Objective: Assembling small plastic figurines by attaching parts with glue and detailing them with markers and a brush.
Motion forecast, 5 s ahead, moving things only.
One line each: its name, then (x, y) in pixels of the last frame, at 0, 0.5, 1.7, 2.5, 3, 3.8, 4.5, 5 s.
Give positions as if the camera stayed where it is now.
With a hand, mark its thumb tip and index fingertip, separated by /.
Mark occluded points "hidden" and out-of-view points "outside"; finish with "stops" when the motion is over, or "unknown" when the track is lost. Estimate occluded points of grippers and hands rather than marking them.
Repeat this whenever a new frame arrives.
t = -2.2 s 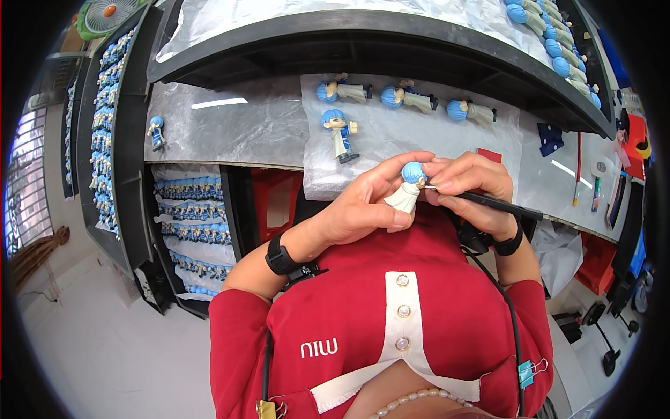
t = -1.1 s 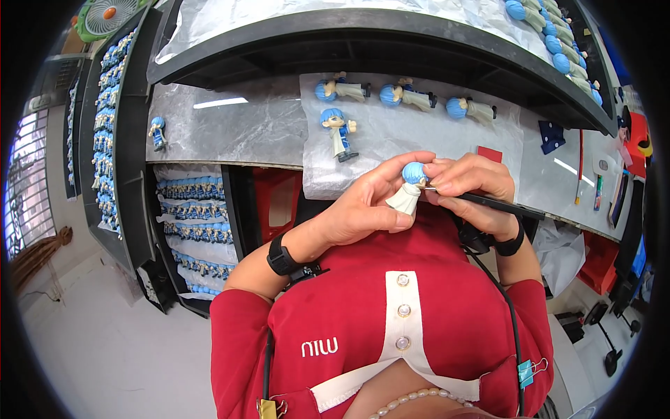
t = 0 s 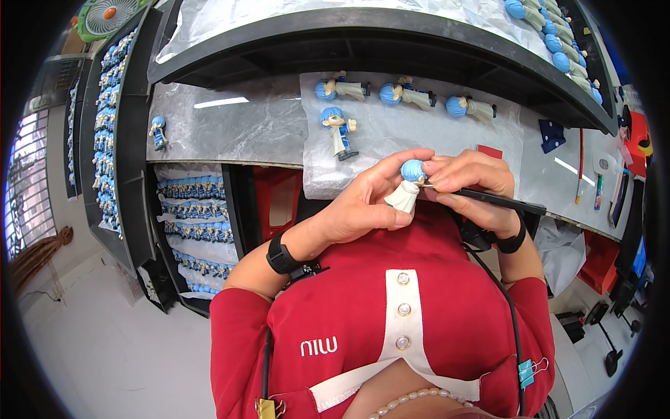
blue-haired figurine in white robe: (407, 186) (407, 188) (406, 191) (383, 157) (402, 157) (403, 160) (405, 173) (411, 178)
black craft knife: (487, 197) (488, 197) (488, 198) (535, 149) (526, 158) stops
red-handled paintbrush: (581, 167) (581, 167) (581, 167) (581, 167) (576, 154) (581, 170) (523, 194) (505, 182)
left hand: (409, 217)/(430, 152) (408, 219)/(428, 153) (405, 223)/(431, 158) (387, 195)/(400, 123) (406, 189)/(416, 125) (410, 190)/(419, 130) (417, 209)/(416, 134) (422, 212)/(421, 138)
right hand: (438, 198)/(440, 189) (440, 197)/(439, 191) (440, 200)/(440, 193) (500, 157)/(497, 160) (573, 171)/(583, 168) (571, 179)/(567, 175) (479, 183)/(490, 170) (457, 173)/(466, 167)

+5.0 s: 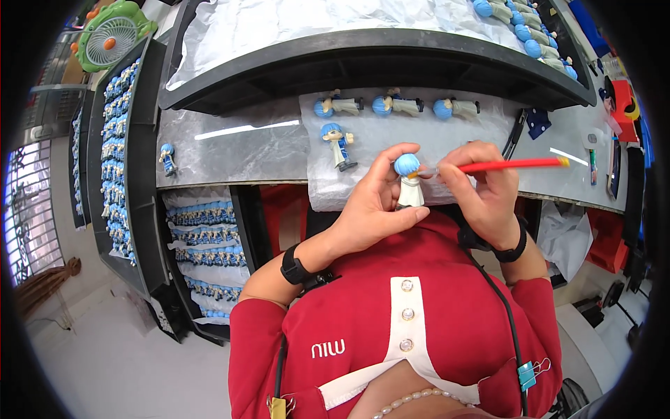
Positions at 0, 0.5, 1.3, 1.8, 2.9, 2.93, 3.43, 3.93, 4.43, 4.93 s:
blue-haired figurine in white robe: (409, 180) (412, 177) (410, 176) (409, 179) (406, 178) (406, 178) (405, 174) (404, 179) (399, 176) (378, 165)
red-handled paintbrush: (492, 166) (565, 152) (552, 144) stops
left hand: (423, 210)/(414, 142) (427, 211)/(418, 142) (423, 210)/(412, 138) (417, 211)/(395, 133) (396, 176)/(417, 147) (394, 173)/(418, 148) (394, 168)/(420, 147) (397, 170)/(420, 154) (383, 160)/(414, 150) (391, 185)/(387, 137)
right hand: (450, 168)/(457, 162) (558, 146)/(559, 137) (447, 209)/(457, 141) (416, 216)/(416, 129) (408, 210)/(411, 130) (407, 212)/(412, 128) (407, 206)/(413, 123) (406, 208)/(408, 129) (400, 208)/(396, 131) (423, 199)/(423, 127)

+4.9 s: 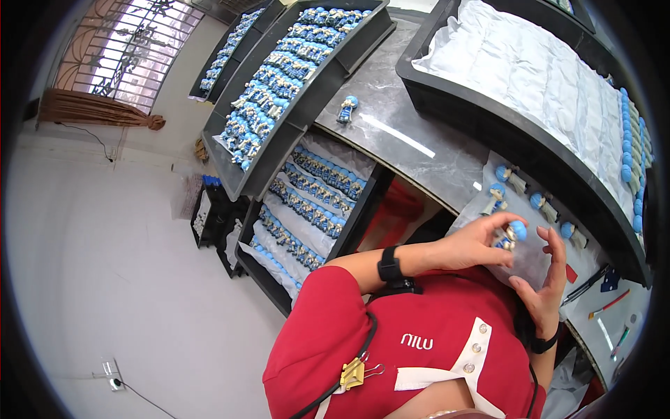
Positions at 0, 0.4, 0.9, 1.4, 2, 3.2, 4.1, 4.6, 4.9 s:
blue-haired figurine in white robe: (510, 236) (475, 195) (515, 230) (533, 244) (530, 245) (525, 257) (528, 254) (528, 252) (523, 237)
left hand: (511, 255)/(526, 221) (480, 218)/(483, 172) (509, 252)/(522, 203) (479, 215)/(490, 180) (496, 229)/(505, 196) (524, 229)/(529, 215) (523, 262)/(530, 212) (518, 254)/(533, 223) (518, 259)/(536, 221)
right hand: (517, 281)/(552, 231) (527, 266)/(553, 225) (504, 268)/(536, 219) (512, 267)/(541, 224) (510, 274)/(540, 223) (498, 285)/(531, 229) (505, 273)/(535, 232) (563, 253)/(582, 232) (571, 258)/(583, 243)

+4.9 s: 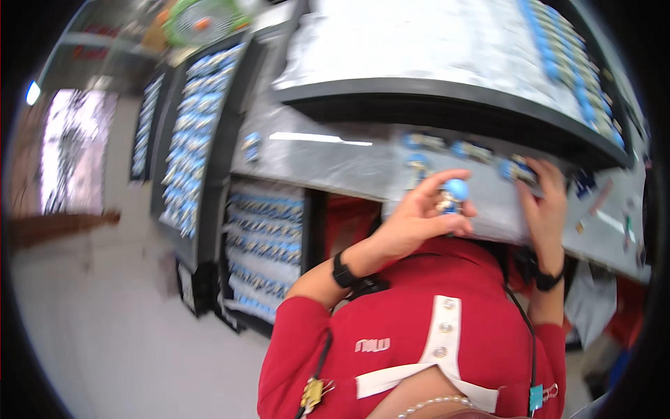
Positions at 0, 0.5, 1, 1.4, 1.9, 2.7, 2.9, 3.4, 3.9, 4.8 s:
blue-haired figurine in white robe: (452, 199) (293, 157) (266, 160) (276, 158) stops
blue-haired figurine in white robe: (518, 172) (517, 171) (511, 170) (493, 188) (484, 191) (480, 203) (480, 202) (478, 201) (478, 205) (487, 215)
left hand: (460, 221)/(466, 172) (304, 159)/(287, 140) (276, 156)/(250, 142) (458, 192)/(465, 164) (464, 186)/(474, 163) (460, 186)/(474, 178) (460, 186)/(473, 178) (460, 185)/(469, 180) (456, 183)/(469, 184) (469, 187)/(485, 192)
right hand: (527, 183)/(533, 162) (529, 181)/(532, 164) (516, 185)/(526, 173) (489, 205)/(510, 190) (482, 220)/(498, 184) (472, 235)/(481, 180) (473, 235)/(480, 180) (473, 233)/(477, 180) (506, 223)/(506, 191) (561, 212)/(567, 195)

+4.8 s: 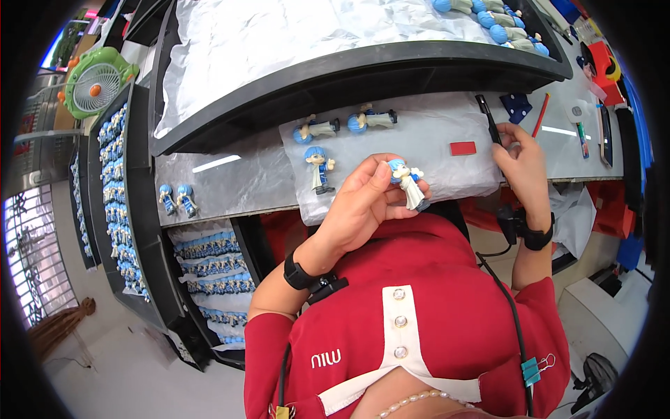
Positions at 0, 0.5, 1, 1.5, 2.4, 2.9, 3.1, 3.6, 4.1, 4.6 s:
black craft knife: (492, 126) (516, 153) (469, 194) (465, 195) (466, 194) (466, 194) (467, 195) (487, 170) (502, 149) (494, 115)
left hand: (379, 161)/(403, 159) (384, 158)/(413, 158) (384, 154)/(415, 159) (388, 156)/(419, 162) (389, 156)/(421, 164) (389, 155)/(421, 165) (388, 154)/(420, 164) (390, 154)/(420, 165) (390, 155)/(420, 166) (373, 158)/(408, 155)
right hand: (502, 148)/(503, 128) (522, 148)/(509, 134) (440, 190)/(444, 175) (435, 194)/(435, 183) (432, 192)/(433, 183) unknown

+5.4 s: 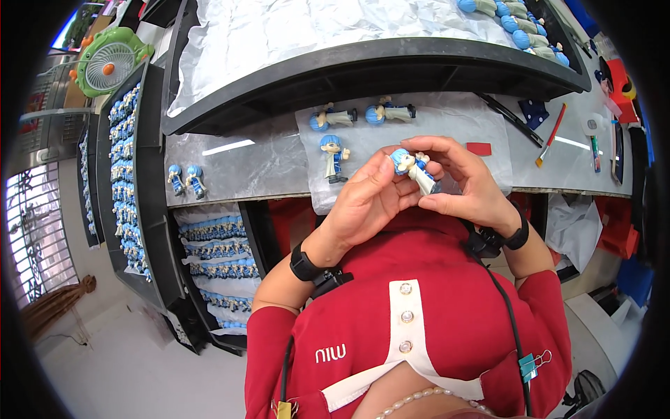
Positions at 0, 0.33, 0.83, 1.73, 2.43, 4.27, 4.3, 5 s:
blue-haired figurine in white robe: (416, 172) (410, 167) (414, 166) (241, 175) (205, 169) hidden hidden hidden
left hand: (386, 155)/(419, 146) (382, 156)/(405, 145) (387, 160)/(406, 138) (248, 181)/(227, 160) (211, 175)/(196, 166) (147, 121)/(126, 109) (147, 119)/(127, 112) (147, 127)/(125, 122)
right hand: (424, 202)/(414, 145) (426, 190)/(421, 152) (427, 196)/(426, 147) (431, 175)/(422, 141) (446, 152)/(439, 135) (447, 151)/(443, 144) stops

